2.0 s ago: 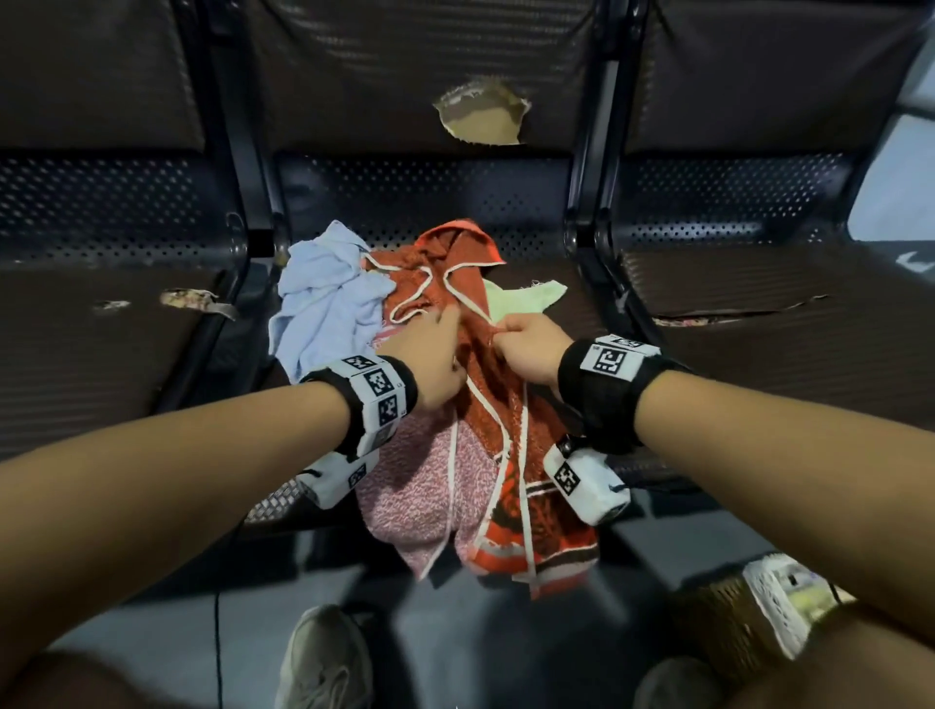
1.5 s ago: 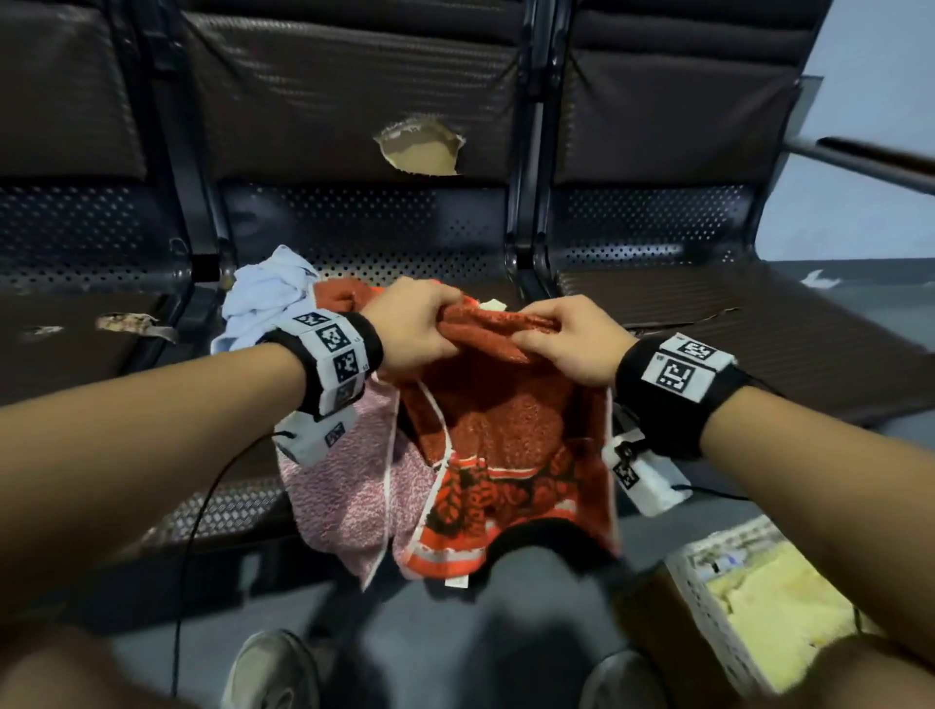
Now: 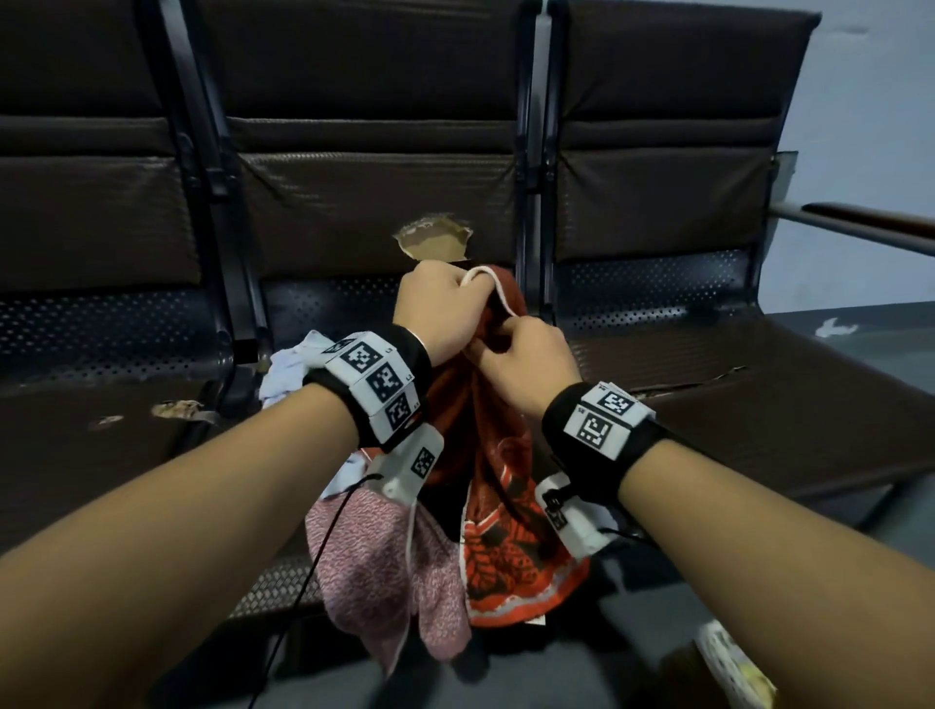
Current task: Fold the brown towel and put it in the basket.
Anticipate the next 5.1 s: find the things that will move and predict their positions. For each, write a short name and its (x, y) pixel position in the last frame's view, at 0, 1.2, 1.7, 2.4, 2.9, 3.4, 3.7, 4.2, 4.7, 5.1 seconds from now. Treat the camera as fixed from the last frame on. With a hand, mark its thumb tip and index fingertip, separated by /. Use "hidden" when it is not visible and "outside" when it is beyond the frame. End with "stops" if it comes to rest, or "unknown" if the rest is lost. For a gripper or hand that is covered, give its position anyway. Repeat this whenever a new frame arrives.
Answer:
rust-brown towel with white trim: (494, 453) (497, 444) (518, 443) (483, 433) (451, 401) (462, 392) (442, 344) (463, 403) (464, 409) (470, 392)
left hand: (483, 278)/(469, 318) (479, 267)/(476, 306) (436, 283)/(463, 291) (343, 287)/(358, 313) (334, 267)/(357, 278) (361, 303)/(354, 302) (300, 211)/(307, 253) (483, 296)/(493, 314) (427, 355)/(451, 314) (437, 273)/(428, 284)
right hand: (467, 341)/(483, 359) (520, 330)/(506, 341) (523, 331)/(529, 352) (539, 389)/(560, 404) (575, 331)/(560, 319) (562, 295)/(569, 328) (564, 252)/(574, 282) (491, 273)/(475, 304) (497, 335)/(450, 316) (506, 325)/(525, 324)

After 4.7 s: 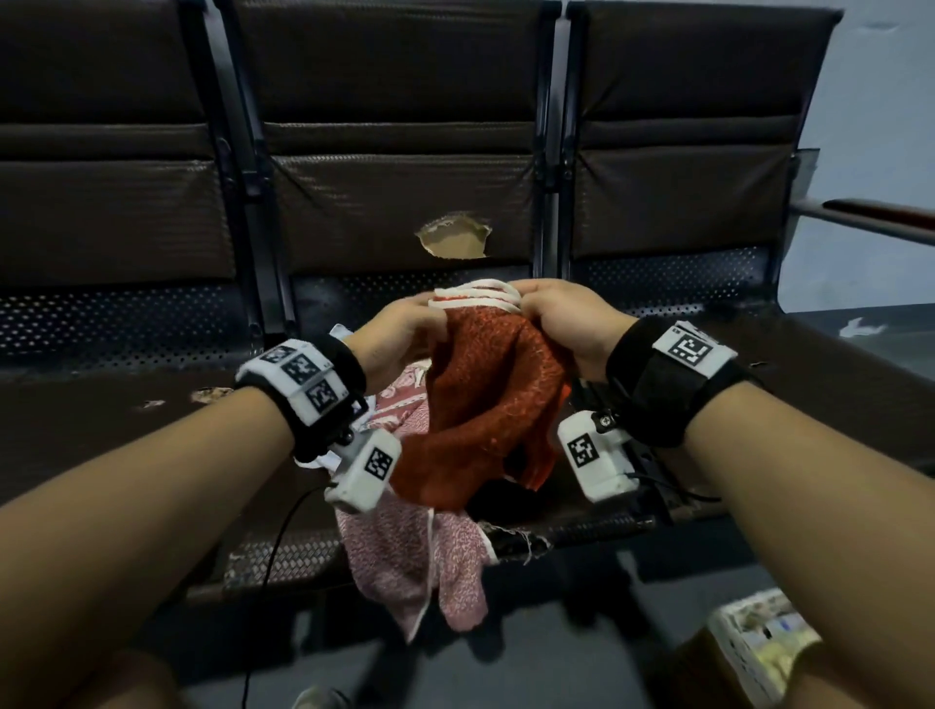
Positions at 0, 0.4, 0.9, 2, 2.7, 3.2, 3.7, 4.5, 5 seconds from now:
rust-brown towel with white trim: (485, 392) (491, 374) (496, 213) (477, 422) (500, 425) (485, 440) (546, 409) outside outside
left hand: (451, 340)/(473, 303) (461, 264)/(452, 275) (452, 182)/(448, 166) (461, 372)/(450, 376) (462, 425)/(459, 427) (464, 419)/(458, 390) (520, 382)/(509, 359) outside outside
right hand: (517, 323)/(473, 304) (525, 314)/(544, 313) (559, 185)/(541, 177) (489, 405)/(496, 397) (534, 425)/(535, 424) (509, 478)/(498, 417) (525, 421)/(528, 400) outside outside

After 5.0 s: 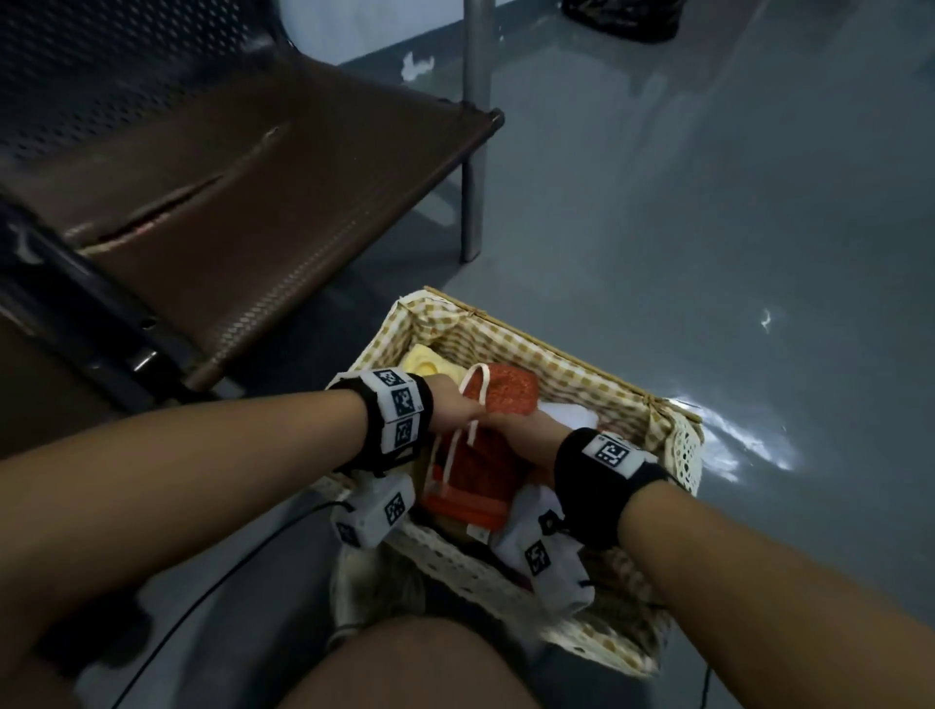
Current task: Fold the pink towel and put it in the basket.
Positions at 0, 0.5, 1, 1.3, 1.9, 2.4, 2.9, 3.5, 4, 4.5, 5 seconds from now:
rust-brown towel with white trim: (482, 450) (457, 502) hidden hidden hidden hidden hidden hidden hidden hidden hidden
left hand: (488, 405)/(459, 416) (227, 319)/(229, 322) outside outside outside outside outside unknown
right hand: (476, 414)/(488, 418) (276, 317)/(307, 330) outside outside outside outside outside unknown

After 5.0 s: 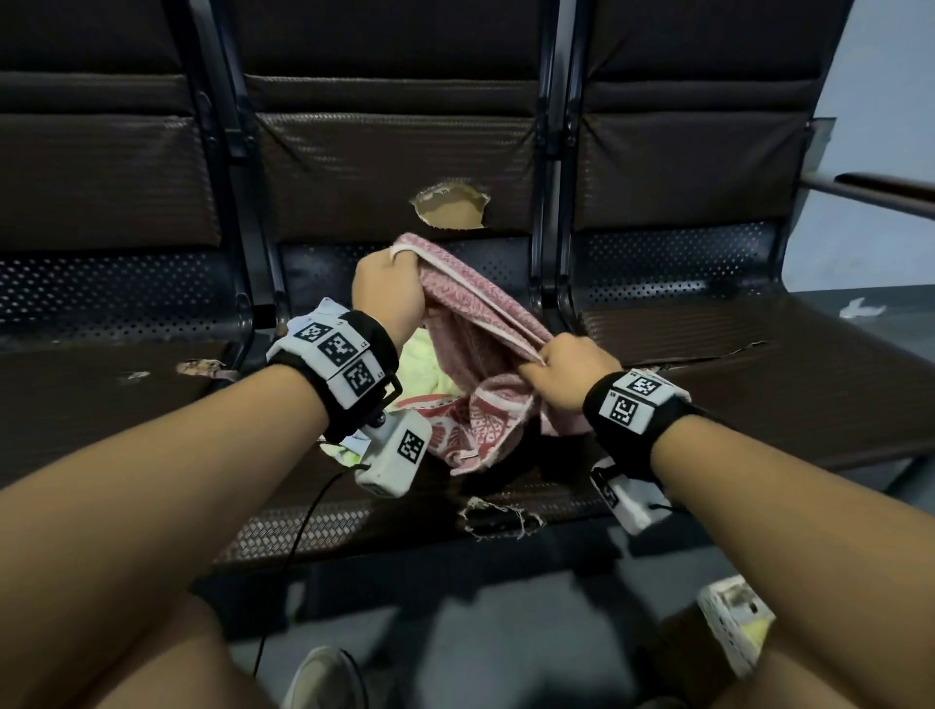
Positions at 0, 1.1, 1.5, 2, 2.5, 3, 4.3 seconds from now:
pink patterned towel: (479, 358) (497, 362) (498, 367) (489, 355) (484, 329) (511, 336) (517, 362)
left hand: (408, 255)/(424, 274) (372, 296)/(387, 283) (386, 286)/(369, 314) (357, 276)/(386, 268) (393, 166)/(364, 191) (536, 198)/(546, 211) (461, 385)/(459, 371)
right hand: (517, 369)/(546, 388) (585, 323)/(587, 328) (571, 308)/(592, 321) (604, 296)/(583, 305) (588, 187)/(616, 234) (519, 183)/(527, 204) (562, 366)/(553, 373)

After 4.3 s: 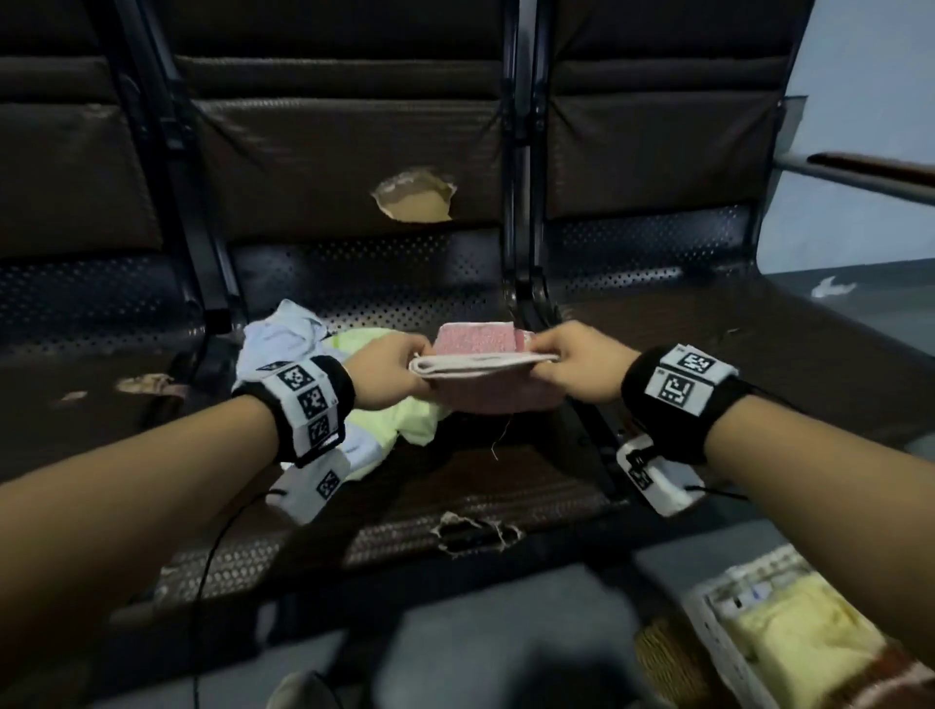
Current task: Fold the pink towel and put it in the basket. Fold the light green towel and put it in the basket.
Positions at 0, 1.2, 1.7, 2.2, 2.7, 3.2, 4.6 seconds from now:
pink patterned towel: (486, 368) (482, 429) (495, 433) (486, 427) (535, 409) (844, 536) (799, 644)
left hand: (429, 395)/(426, 380) (454, 490)/(460, 425) (449, 416)/(436, 425) (452, 427)/(452, 400) (507, 384)/(509, 351) (856, 524)/(799, 497) (559, 433)/(565, 432)
right hand: (535, 370)/(526, 378) (498, 483)/(494, 417) (542, 425)/(545, 427) (482, 466)/(483, 409) (512, 426)/(526, 379) (863, 494)/(845, 482) (569, 421)/(566, 431)

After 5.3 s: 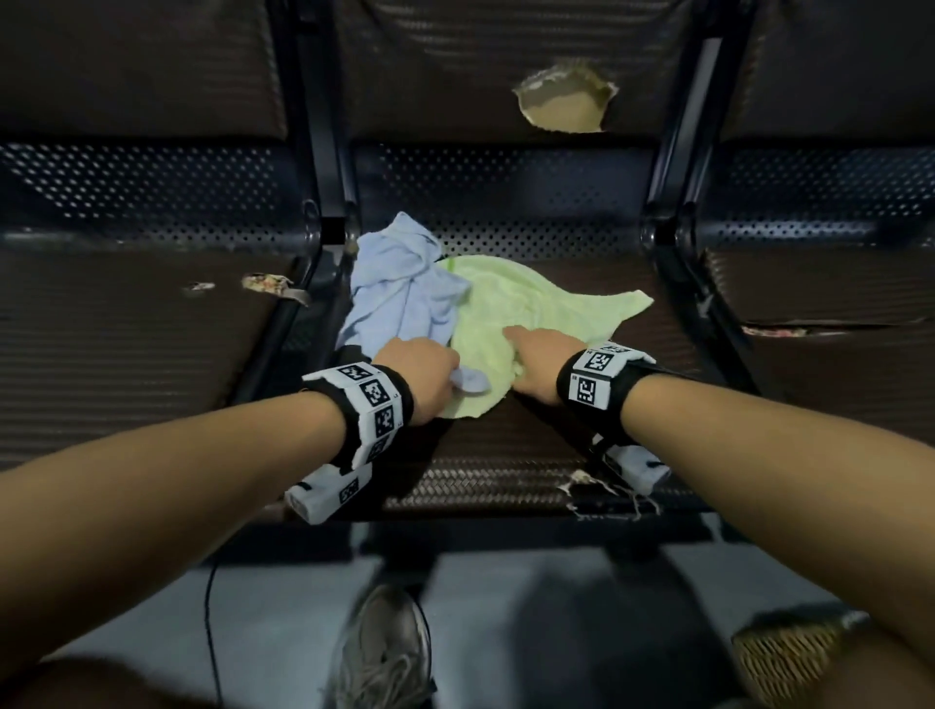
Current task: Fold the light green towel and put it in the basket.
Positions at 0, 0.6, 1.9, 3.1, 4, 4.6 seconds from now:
light green towel: (511, 314) (565, 349) (580, 305) (593, 353) (575, 340) (570, 317)
light blue towel: (402, 292) (586, 450) stops
left hand: (448, 381)/(445, 377) (550, 314)/(536, 323) (641, 127)/(615, 174) (582, 195)/(600, 198) (551, 170)/(572, 158) (470, 168)/(502, 142)
right hand: (514, 379)/(510, 339) (585, 300)/(589, 307) (608, 218)/(608, 224) (663, 223)/(669, 233) (669, 333)/(614, 345) (645, 329)/(683, 350)

